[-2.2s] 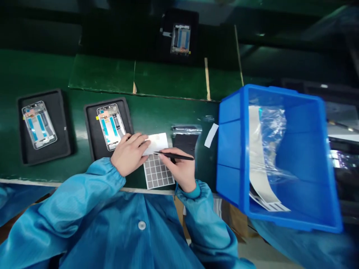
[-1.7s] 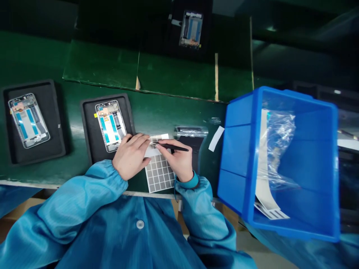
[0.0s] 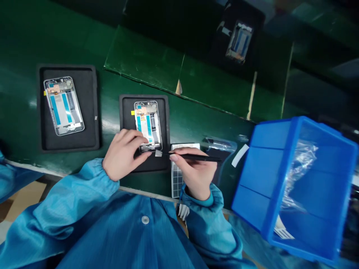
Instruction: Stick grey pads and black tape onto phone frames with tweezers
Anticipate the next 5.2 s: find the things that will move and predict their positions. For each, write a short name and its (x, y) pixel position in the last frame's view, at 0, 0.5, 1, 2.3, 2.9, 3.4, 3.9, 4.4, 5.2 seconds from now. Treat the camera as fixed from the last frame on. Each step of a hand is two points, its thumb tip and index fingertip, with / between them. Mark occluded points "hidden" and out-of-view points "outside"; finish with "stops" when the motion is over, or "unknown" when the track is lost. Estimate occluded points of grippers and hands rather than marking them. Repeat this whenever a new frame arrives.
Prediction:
black tweezers: (194, 157) (169, 130) (164, 131) (171, 131) (164, 131) (165, 131) (164, 131) (164, 131) (193, 155)
phone frame with blue strips: (148, 126) (145, 142) stops
small grey pad: (159, 153) (145, 132) (141, 132) (144, 133) (140, 132) (141, 132) (141, 132) (141, 133) hidden
left hand: (149, 152)/(150, 144) (142, 165)/(142, 160) (135, 147)/(133, 136) (135, 146)/(139, 133) (133, 146)/(132, 133) (133, 146)/(132, 133) (132, 146)/(132, 133) (134, 147)/(137, 134) (132, 152)/(141, 139)
right hand: (170, 152)/(174, 150) (150, 130)/(153, 130) (146, 131)/(149, 131) (151, 131)/(155, 130) (147, 132)/(149, 131) (147, 132)/(149, 131) (147, 131)/(149, 131) (147, 131)/(149, 131) (172, 151)/(176, 149)

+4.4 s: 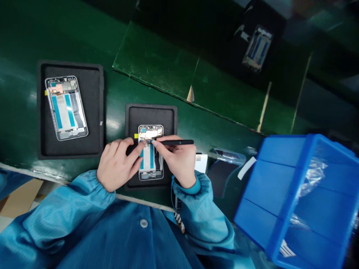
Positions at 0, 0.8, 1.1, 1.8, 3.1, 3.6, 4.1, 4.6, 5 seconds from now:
black tweezers: (173, 142) (203, 170) (238, 202) (283, 202) (225, 168) (173, 134) (172, 136) stops
left hand: (139, 156)/(144, 142) (137, 161)/(148, 148) (150, 162)/(155, 149) (234, 166)/(231, 161) (162, 144)/(165, 134) (139, 147)/(142, 137) stops
right hand: (154, 141)/(156, 141) (181, 164)/(185, 162) (215, 188)/(221, 186) (263, 187)/(269, 186) (203, 164)/(204, 161) (155, 134)/(156, 134) (153, 136)/(156, 136) stops

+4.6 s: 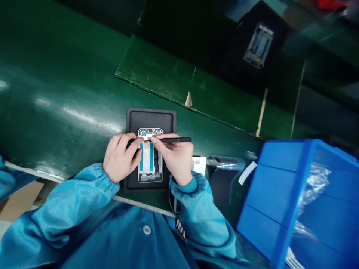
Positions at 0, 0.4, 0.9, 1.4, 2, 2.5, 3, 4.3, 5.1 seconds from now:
black tweezers: (171, 140) (170, 141) (204, 166) (220, 184) (233, 206) (245, 209) (265, 219) (288, 205) (282, 201)
black foam tray: (150, 149) (150, 149) (149, 151) (67, 115) (55, 98) stops
phone frame with blue strips: (150, 155) (150, 155) (150, 156) (67, 118) (57, 106) stops
black foam tray: (259, 41) (259, 41) (259, 41) (259, 41) (268, 38) (199, 64) hidden (156, 162) (156, 162)
phone frame with blue strips: (259, 46) (259, 46) (259, 46) (259, 46) (273, 36) (203, 61) hidden (157, 154) (157, 154)
black foam tray: hidden hidden hidden hidden hidden (193, 80) hidden (150, 158) (150, 158)
left hand: (139, 149)/(142, 139) (139, 150)/(144, 139) (130, 143)/(125, 130) (49, 91)/(43, 88) (237, 77)/(232, 67) (168, 72)/(163, 62) unknown
right hand: (152, 138)/(154, 138) (152, 139)/(154, 139) (185, 156)/(190, 153) (202, 175)/(203, 172) (219, 197)/(214, 191) (231, 202)/(227, 197) (244, 206)/(243, 201) (266, 189)/(271, 187) (258, 185)/(267, 185)

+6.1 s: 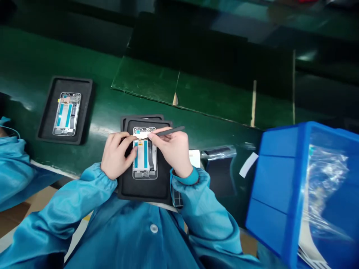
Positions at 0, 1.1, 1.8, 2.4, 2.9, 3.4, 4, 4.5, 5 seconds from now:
black tweezers: (165, 132) (161, 133) (221, 177) (208, 182) (207, 182) (224, 190) (186, 179) (167, 147) (163, 144)
small grey pad: hidden hidden hidden hidden hidden (185, 177) (152, 172) (143, 144) (141, 142)
left hand: (135, 146)/(136, 138) (135, 148)/(137, 136) (162, 158)/(167, 150) (189, 161)/(187, 165) (190, 161)/(187, 165) (185, 173)/(183, 173) (150, 169)/(149, 172) (131, 149)/(134, 143) (133, 150)/(134, 141)
right hand: (148, 134)/(151, 135) (144, 134)/(148, 135) (201, 168)/(207, 166) (189, 176)/(191, 174) (189, 176)/(190, 174) (194, 182)/(204, 181) (161, 174)/(167, 171) (148, 144)/(153, 144) (145, 142)/(148, 142)

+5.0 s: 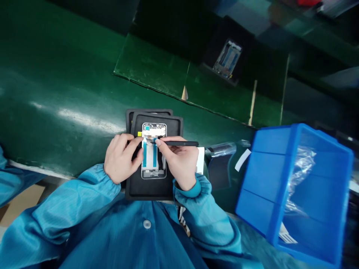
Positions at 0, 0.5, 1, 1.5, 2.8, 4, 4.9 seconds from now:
black tweezers: (177, 143) (177, 144) (176, 144) (174, 143) (205, 171) (213, 191) (206, 163)
black foam tray: (155, 155) (155, 155) (155, 155) (155, 155) (155, 155) (62, 114) (78, 113)
phone frame with blue strips: (154, 151) (154, 151) (154, 151) (154, 151) (154, 151) (60, 104) (73, 105)
left hand: (141, 149)/(142, 138) (140, 149)/(142, 138) (142, 150)/(143, 139) (146, 152)/(149, 140) (144, 155)/(147, 140) (51, 109)/(28, 95) (180, 162)/(185, 150)
right hand: (156, 140)/(160, 140) (156, 140)/(159, 140) (157, 140)/(159, 140) (156, 140)/(159, 140) (183, 163)/(186, 161) (196, 186)/(197, 181) (194, 161)/(194, 158)

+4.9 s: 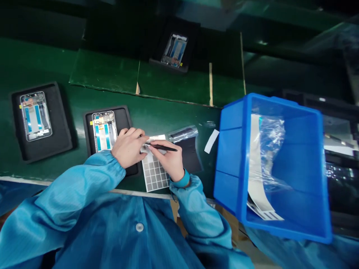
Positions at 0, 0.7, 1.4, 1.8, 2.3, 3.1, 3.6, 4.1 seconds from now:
black tweezers: (161, 147) (162, 148) (162, 147) (161, 147) (166, 154) (134, 148) (128, 145) (133, 135)
small grey pad: hidden hidden hidden hidden (139, 153) (110, 150) (107, 148) (112, 138)
left hand: (144, 151)/(148, 140) (145, 151)/(148, 141) (140, 152)/(142, 139) (142, 151)/(142, 139) (137, 153)/(139, 143) (108, 147)/(108, 150) (104, 145)/(105, 147) (87, 140)/(92, 139)
right hand: (150, 147)/(150, 144) (149, 146)/(150, 143) (149, 147)/(152, 144) (148, 145)/(150, 143) (149, 152)/(153, 149) (119, 150)/(123, 145) (113, 147)/(117, 143) (117, 135)/(123, 134)

